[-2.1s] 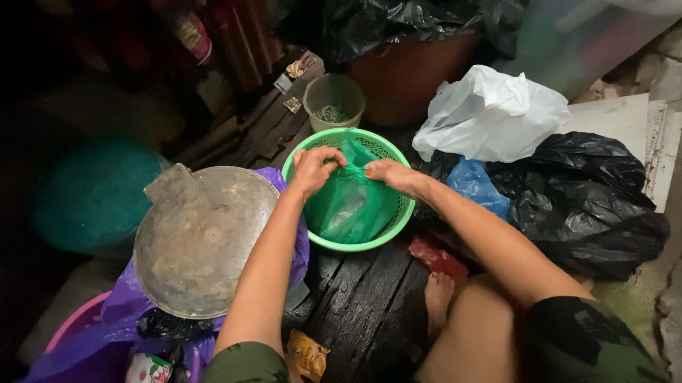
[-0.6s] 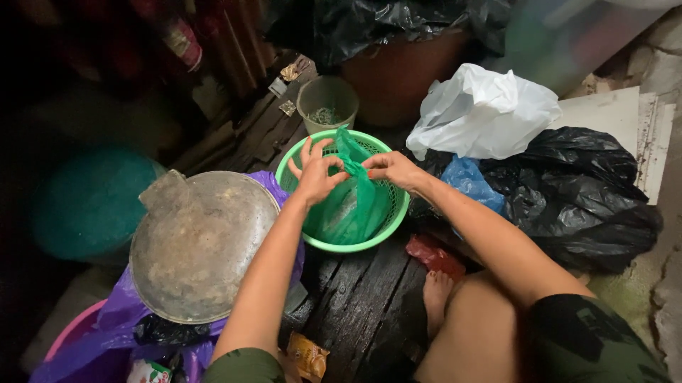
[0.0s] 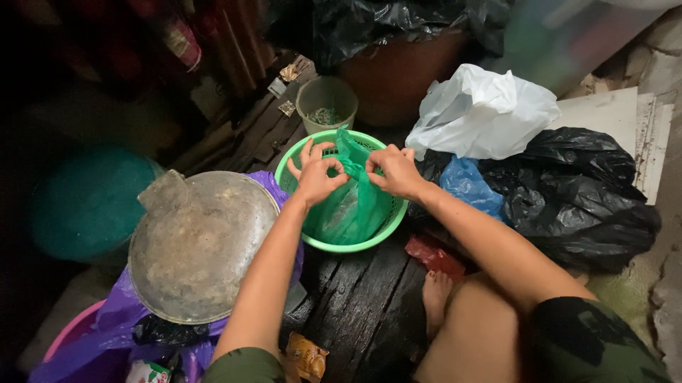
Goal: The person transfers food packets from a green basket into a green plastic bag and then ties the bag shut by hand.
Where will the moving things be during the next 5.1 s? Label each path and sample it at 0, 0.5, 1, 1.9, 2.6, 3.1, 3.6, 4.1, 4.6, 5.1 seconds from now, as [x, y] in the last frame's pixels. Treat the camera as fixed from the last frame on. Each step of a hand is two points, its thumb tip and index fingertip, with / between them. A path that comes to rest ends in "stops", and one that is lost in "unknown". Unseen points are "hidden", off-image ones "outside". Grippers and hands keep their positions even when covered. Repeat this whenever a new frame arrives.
left hand: [348, 178]/[342, 176] [349, 176]/[341, 176] [346, 177]/[342, 168] [347, 177]/[340, 172] [347, 180]/[342, 176] [343, 183]/[336, 180] [331, 180]/[324, 180] [316, 182]/[308, 181] [326, 192]/[314, 185] [319, 179]/[314, 175]
right hand: [369, 177]/[372, 173] [369, 175]/[369, 175] [363, 173]/[359, 171] [367, 179]/[357, 176] [372, 170]/[371, 166] [377, 163]/[382, 165] [373, 160]/[382, 167] [381, 162]/[386, 169] [383, 175]/[382, 168] [375, 174]/[380, 171]

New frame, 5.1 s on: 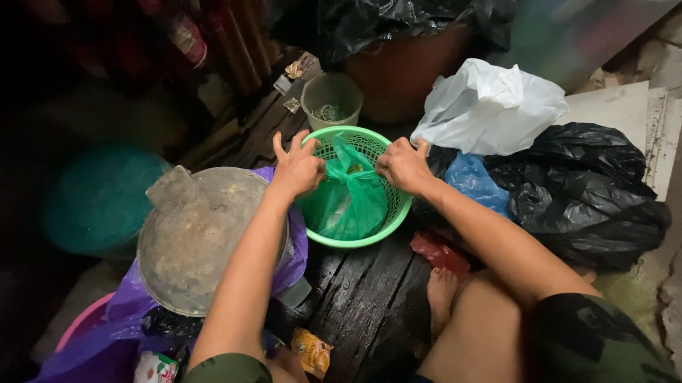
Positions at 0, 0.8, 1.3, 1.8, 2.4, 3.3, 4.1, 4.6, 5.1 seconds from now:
left hand: [322, 176]/[318, 172] [298, 180]/[298, 178] [301, 188]/[301, 173] [314, 180]/[314, 180] [308, 178]/[302, 179] [310, 181]/[312, 182] [328, 173]/[331, 163] [322, 168]/[323, 162] [321, 163]/[322, 158]
right hand: [379, 171]/[384, 169] [391, 171]/[398, 176] [392, 188]/[392, 179] [377, 178]/[384, 180] [388, 182]/[397, 186] [383, 178]/[390, 182] [389, 172]/[384, 163] [389, 161]/[390, 150] [383, 156]/[383, 146]

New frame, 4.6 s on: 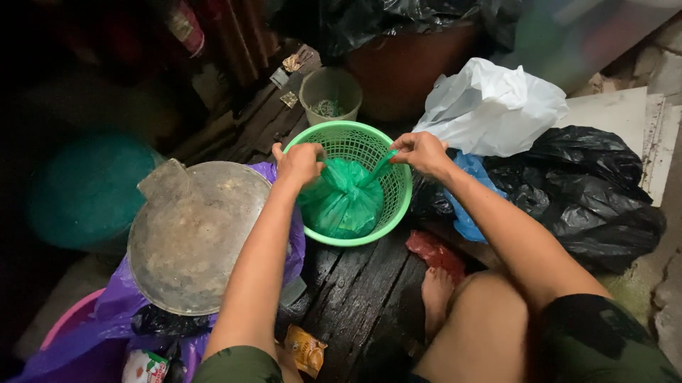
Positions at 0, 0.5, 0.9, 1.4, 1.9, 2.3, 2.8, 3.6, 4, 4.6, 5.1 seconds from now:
left hand: [320, 166]/[322, 160] [320, 161]/[320, 156] [327, 163]/[334, 148] [337, 162]/[338, 159] [339, 173]/[335, 164] [316, 181]/[316, 182] [312, 165]/[318, 164] [324, 173]/[316, 171] [319, 148]/[318, 143] [316, 160]/[313, 151] [308, 171]/[317, 168]
right hand: [389, 161]/[390, 150] [383, 155]/[384, 145] [383, 157]/[378, 147] [381, 154]/[384, 152] [379, 158]/[376, 148] [390, 154]/[387, 151] [391, 141]/[390, 137] [400, 136]/[397, 133] [408, 117]/[407, 111] [407, 130]/[405, 128] [403, 159]/[396, 158]

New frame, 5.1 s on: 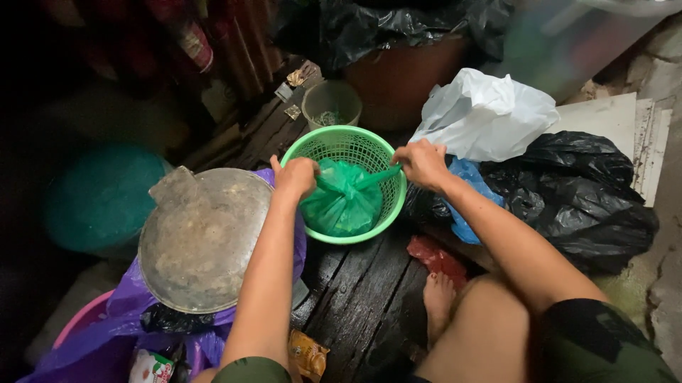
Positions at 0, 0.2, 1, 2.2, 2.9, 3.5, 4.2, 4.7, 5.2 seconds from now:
green plastic bag: [342, 198] [342, 198] [340, 198] [341, 197] [342, 193] [346, 183] [348, 174] [348, 169] [348, 164]
left hand: [310, 178]/[318, 175] [306, 180]/[313, 180] [293, 178]/[298, 178] [311, 187]/[306, 174] [308, 159]/[303, 159] [299, 149]/[297, 149] [298, 134]/[295, 132] [297, 128]/[300, 124] [293, 119]/[298, 117]
right hand: [401, 165]/[394, 164] [402, 177]/[397, 169] [396, 163]/[394, 162] [391, 162]/[389, 158] [396, 143]/[394, 141] [410, 115]/[414, 110] [419, 98]/[421, 96] [420, 93]/[422, 90] [424, 85]/[426, 82]

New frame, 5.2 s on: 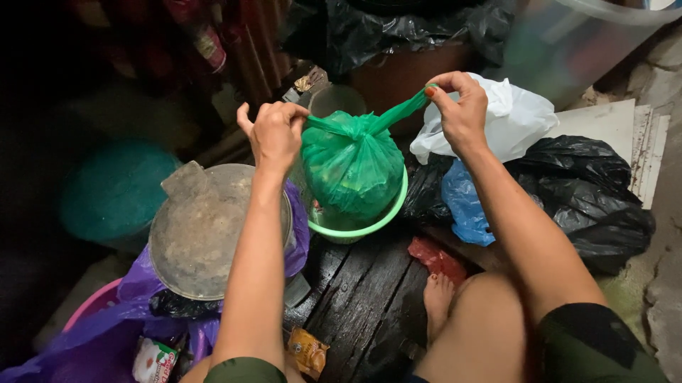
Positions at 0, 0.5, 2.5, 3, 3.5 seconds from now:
green plastic bag: [353, 163] [349, 150] [314, 69] [261, 84] [269, 127]
left hand: [301, 119]/[306, 117] [285, 92]/[292, 93] outside outside [232, 82]/[233, 87]
right hand: [426, 88]/[428, 85] [425, 51]/[423, 51] unknown

